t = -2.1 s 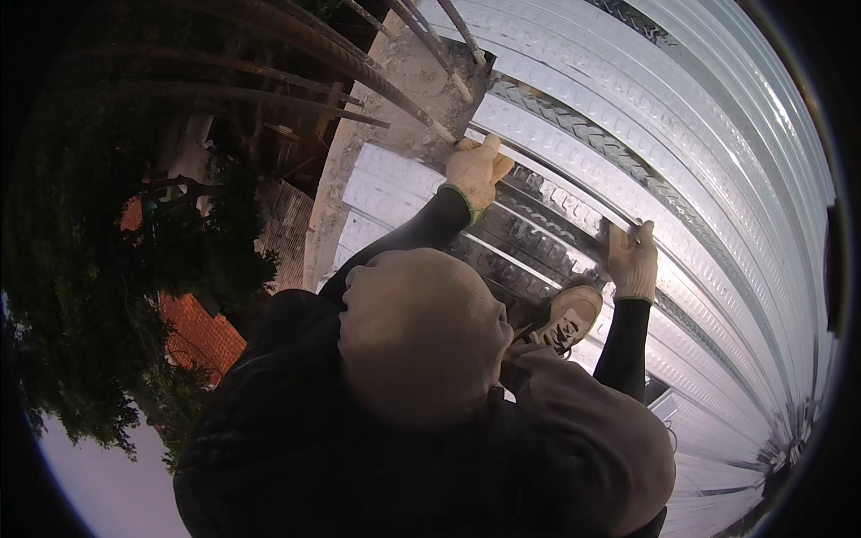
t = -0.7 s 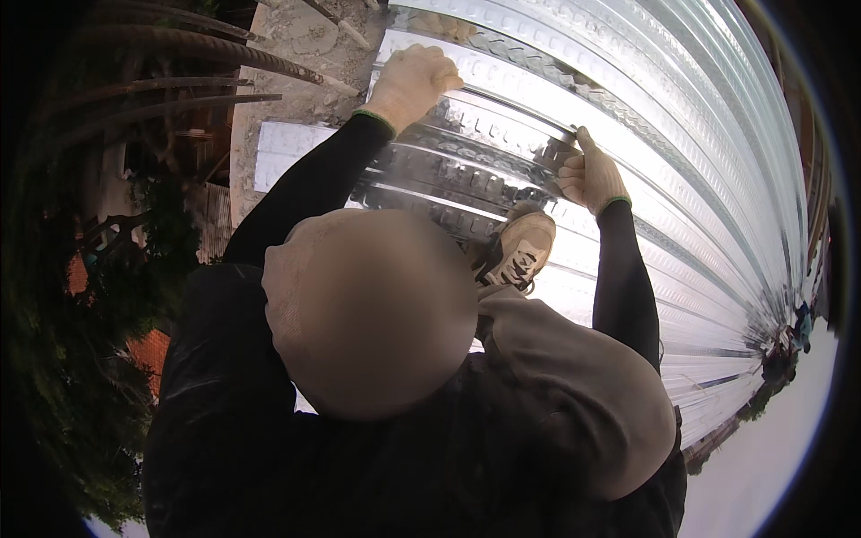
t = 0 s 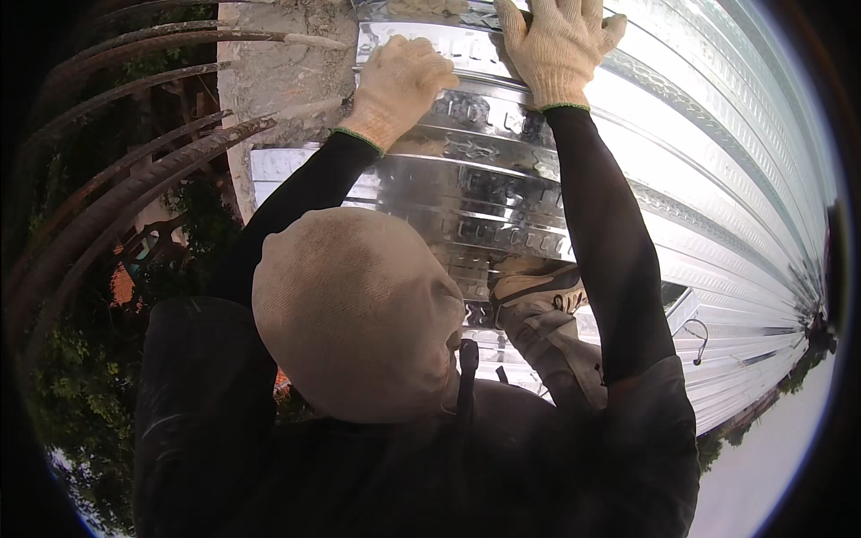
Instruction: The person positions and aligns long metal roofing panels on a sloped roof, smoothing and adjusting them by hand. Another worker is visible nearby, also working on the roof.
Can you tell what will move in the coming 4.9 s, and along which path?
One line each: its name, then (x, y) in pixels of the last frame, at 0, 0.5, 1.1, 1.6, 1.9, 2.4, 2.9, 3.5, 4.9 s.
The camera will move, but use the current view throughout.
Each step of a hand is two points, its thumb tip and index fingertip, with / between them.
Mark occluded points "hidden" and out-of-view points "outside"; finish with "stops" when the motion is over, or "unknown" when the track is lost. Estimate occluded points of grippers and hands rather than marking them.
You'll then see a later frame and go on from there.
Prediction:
long ribbed metal roofing panel: (666, 67) outside outside (725, 54) (736, 58) (710, 57) (753, 101) (779, 173) (795, 137)
left hand: (445, 87)/(443, 84) (459, 74)/(457, 61) outside (433, 10)/outside outside outside (693, 162)/(707, 152) (698, 156)/(712, 141) (677, 171)/(698, 167)
right hand: (506, 20)/outside (526, 36)/(548, 0) (509, 50)/(532, 14) (689, 153)/(698, 166) (716, 157)/(720, 171) (768, 193)/(769, 203) (763, 184)/(762, 185) (759, 218)/(758, 221) (770, 191)/(777, 196)

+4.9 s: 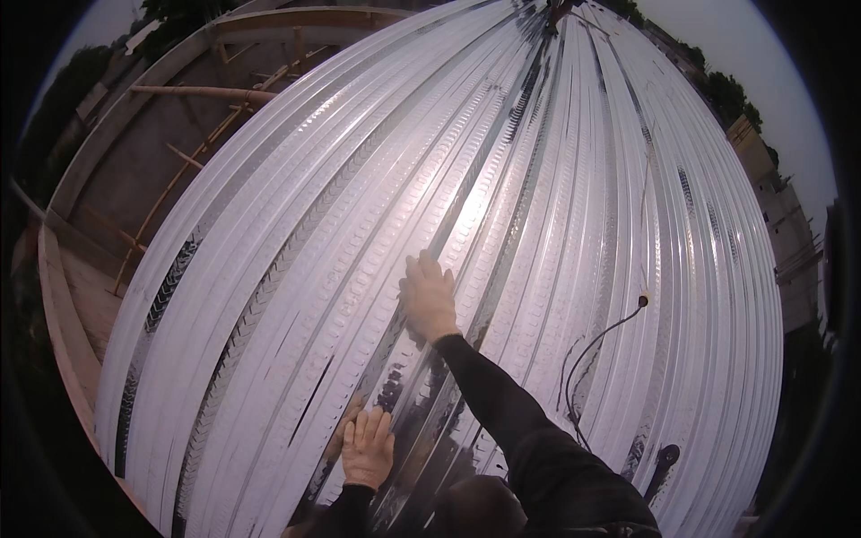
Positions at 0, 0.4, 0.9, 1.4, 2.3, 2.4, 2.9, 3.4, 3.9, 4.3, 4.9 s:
long ribbed metal roofing panel: (330, 242) (299, 339) (277, 400) (271, 393) (311, 280) stops
left hand: (391, 436)/(385, 413) (396, 445)/(390, 420) (405, 434)/(398, 412) (407, 425)/(396, 406) (269, 517)/(254, 510) (248, 529)/(237, 524) (250, 530)/(238, 527) (258, 536)/(245, 531) outside outside outside
right hand: (404, 284)/(411, 258) (441, 223)/(459, 200) unknown

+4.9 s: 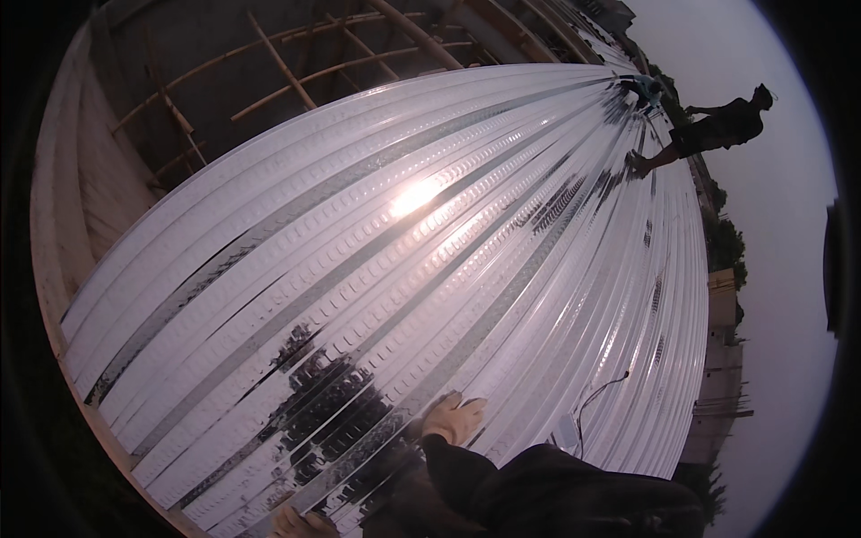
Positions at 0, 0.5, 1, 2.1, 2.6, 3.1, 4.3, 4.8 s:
left hand: (314, 512)/(291, 512) (314, 517)/(290, 513) (310, 522)/(331, 517) (312, 519)/(303, 510) (317, 507)/(295, 502) (302, 493)/(283, 492) (297, 481)/(282, 478) (278, 475)/(260, 469)
right hand: (455, 394)/(485, 400) (456, 395)/(485, 401) (452, 393)/(481, 402) (456, 394)/(484, 402) (467, 382)/(489, 392) (457, 368)/(480, 379) (386, 536)/(361, 504) unknown

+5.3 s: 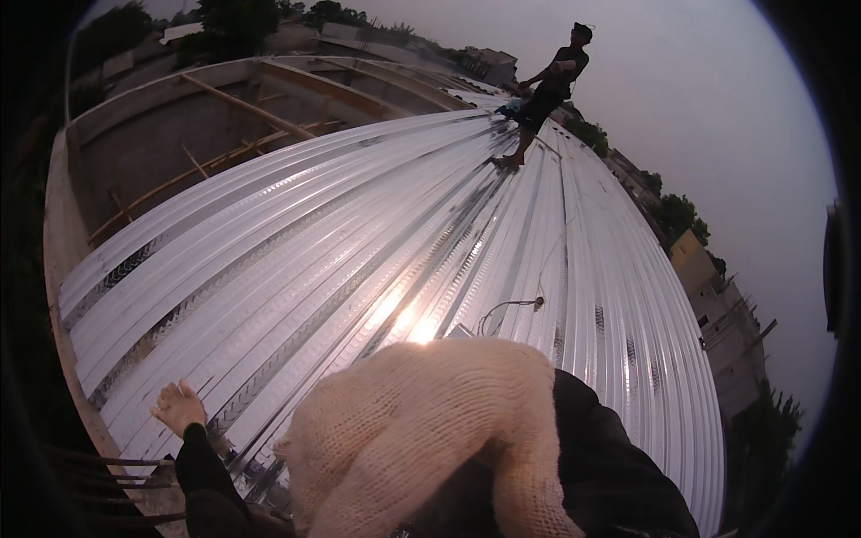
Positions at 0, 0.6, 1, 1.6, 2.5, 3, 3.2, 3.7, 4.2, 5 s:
left hand: (180, 382)/(171, 388) (234, 374)/(208, 365) (236, 419)/(202, 409) (241, 457)/(207, 449) (247, 459)/(214, 445) stops
right hand: outside/(325, 537) (369, 526)/(324, 501) (385, 520)/(332, 503) outside/(325, 520) outside/(329, 536) outside outside outside outside/(283, 526) outside/(320, 535)

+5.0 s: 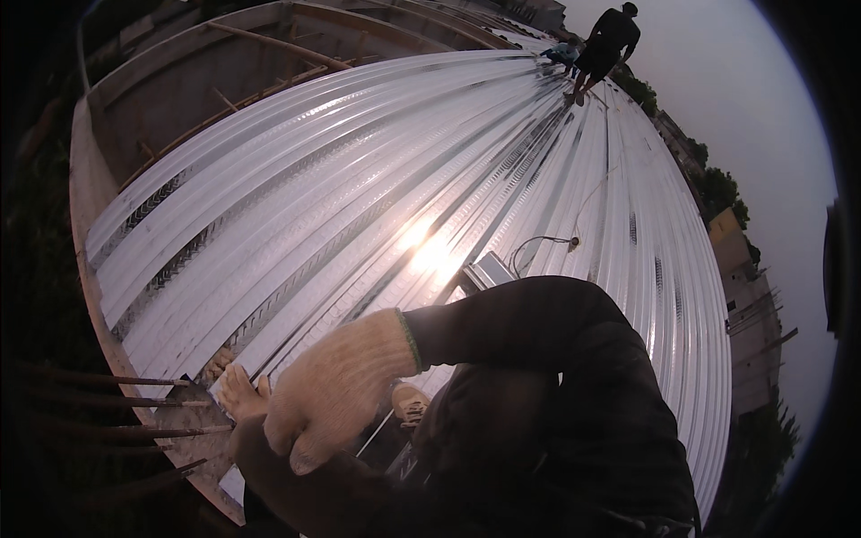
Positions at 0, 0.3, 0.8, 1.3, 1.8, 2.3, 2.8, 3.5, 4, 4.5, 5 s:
long ribbed metal roofing panel: (350, 186) (350, 186) (350, 186) (350, 186) (350, 186) (350, 186) (350, 186) (350, 186) (350, 186) (335, 196) (355, 187)
right hand: (303, 467)/(313, 451) (304, 465)/(314, 450) (309, 465)/(319, 454) (316, 464)/(318, 447) (320, 461)/(308, 449) (293, 460)/(309, 448) (289, 459)/(300, 447) (285, 459)/(297, 446) (295, 245)/(296, 251) (361, 269)/(357, 272) (364, 261)/(362, 270)

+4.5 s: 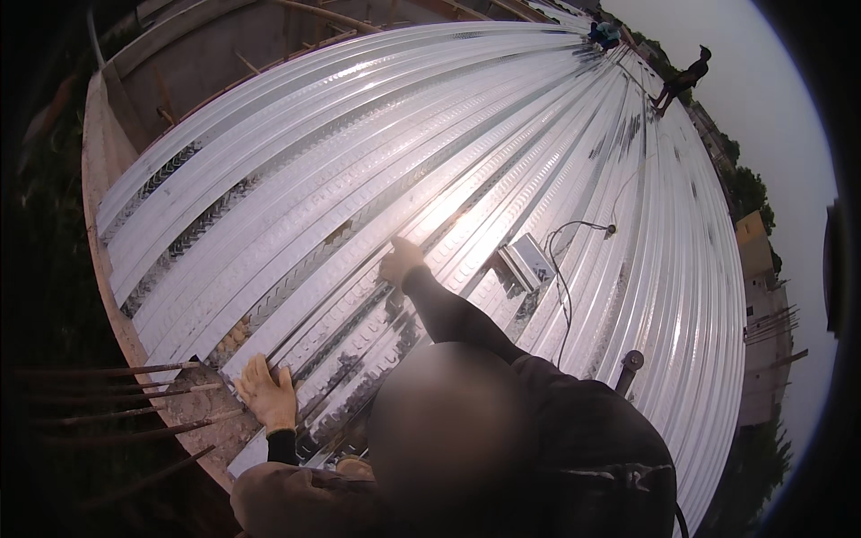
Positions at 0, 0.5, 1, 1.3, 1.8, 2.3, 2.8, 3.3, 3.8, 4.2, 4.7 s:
long ribbed metal roofing panel: (363, 168) (381, 161) (384, 157) (386, 155) (374, 158) (376, 154) (379, 148) (377, 150) (371, 148) (375, 141) (381, 143)
left hand: (283, 371)/(259, 356) (279, 367)/(259, 353) (267, 370)/(259, 362) (263, 369)/(258, 362) (263, 370)/(256, 365) (260, 370)/(258, 366) (259, 373)/(249, 365) (278, 362)/(267, 350) stops
right hand: (388, 242)/(384, 245) (392, 235)/(389, 245) (393, 237)/(386, 243) (391, 234)/(379, 237) (383, 235)/(378, 239) (372, 243)/(376, 246) (383, 229)/(374, 238) (385, 232)/(372, 235) (390, 235)/(399, 220) (389, 235)/(395, 231) (389, 223)/(385, 232)

